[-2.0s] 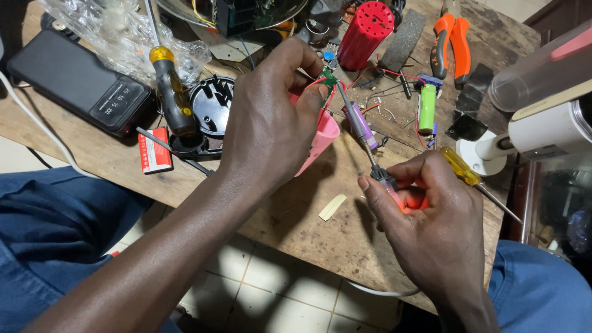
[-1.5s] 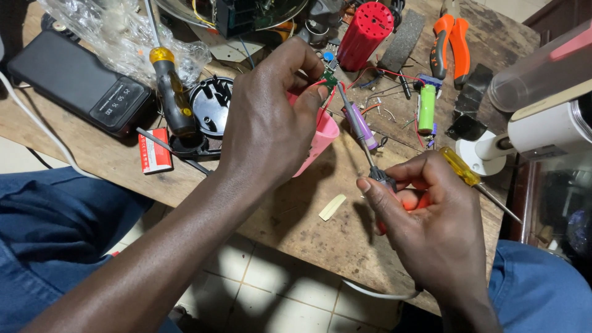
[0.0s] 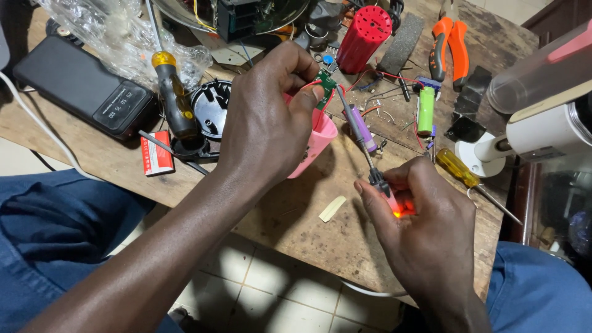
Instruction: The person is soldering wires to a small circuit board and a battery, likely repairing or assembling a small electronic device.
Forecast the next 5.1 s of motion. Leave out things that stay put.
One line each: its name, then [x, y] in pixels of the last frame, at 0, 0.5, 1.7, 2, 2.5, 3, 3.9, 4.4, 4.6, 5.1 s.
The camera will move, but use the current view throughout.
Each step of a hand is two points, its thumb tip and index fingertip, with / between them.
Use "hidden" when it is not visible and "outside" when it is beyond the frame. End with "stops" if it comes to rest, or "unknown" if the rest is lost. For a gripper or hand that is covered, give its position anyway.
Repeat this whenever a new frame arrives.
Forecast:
left hand: [316, 88]/[316, 81] [317, 88]/[317, 82] [313, 91]/[322, 67] [318, 90]/[324, 62] [318, 91]/[326, 64] stops

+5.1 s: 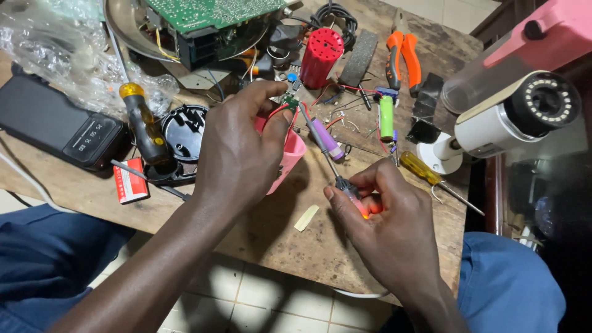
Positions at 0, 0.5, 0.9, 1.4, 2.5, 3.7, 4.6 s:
left hand: [284, 112]/[286, 88] [287, 112]/[289, 84] [287, 113]/[291, 86] [286, 115]/[286, 89] [282, 120]/[287, 100] [287, 121]/[290, 100] [281, 118]/[286, 93]

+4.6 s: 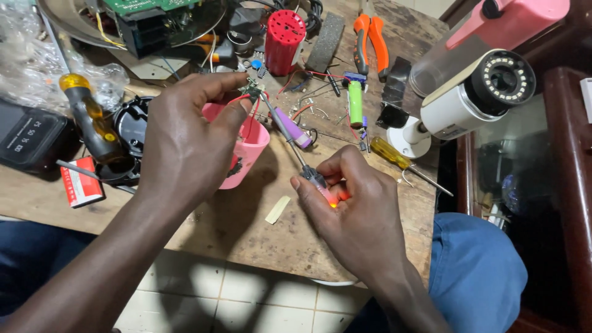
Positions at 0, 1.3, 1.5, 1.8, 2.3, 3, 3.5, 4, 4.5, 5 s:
small green circuit board with red wires: [253, 91] [240, 93] [242, 94] [242, 96] [242, 96] [242, 97] [242, 97] [240, 94] stops
left hand: [242, 103]/[247, 77] [225, 98]/[238, 78] [228, 98]/[237, 80] [229, 100]/[239, 85] [230, 99]/[240, 84] [231, 100]/[241, 84] [231, 101]/[239, 85] [227, 97]/[235, 80] stops

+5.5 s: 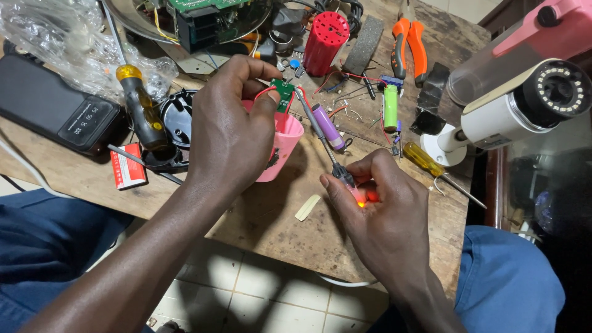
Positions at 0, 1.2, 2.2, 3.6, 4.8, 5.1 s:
left hand: [270, 94]/[279, 81] [277, 101]/[287, 87] [278, 101]/[288, 88] [281, 103]/[291, 93] [281, 103]/[290, 92] [277, 103]/[278, 83]

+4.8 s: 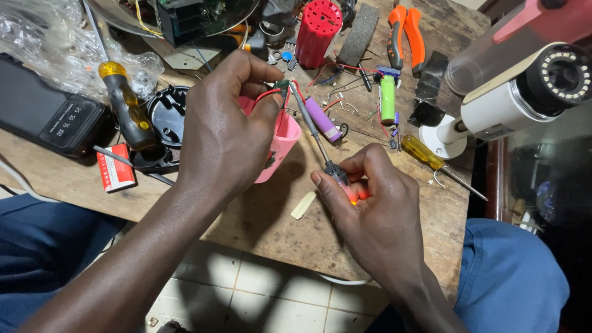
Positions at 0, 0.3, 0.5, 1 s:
left hand: [272, 97]/[280, 85] [267, 97]/[267, 75] [269, 95]/[279, 64] [270, 93]/[274, 62]

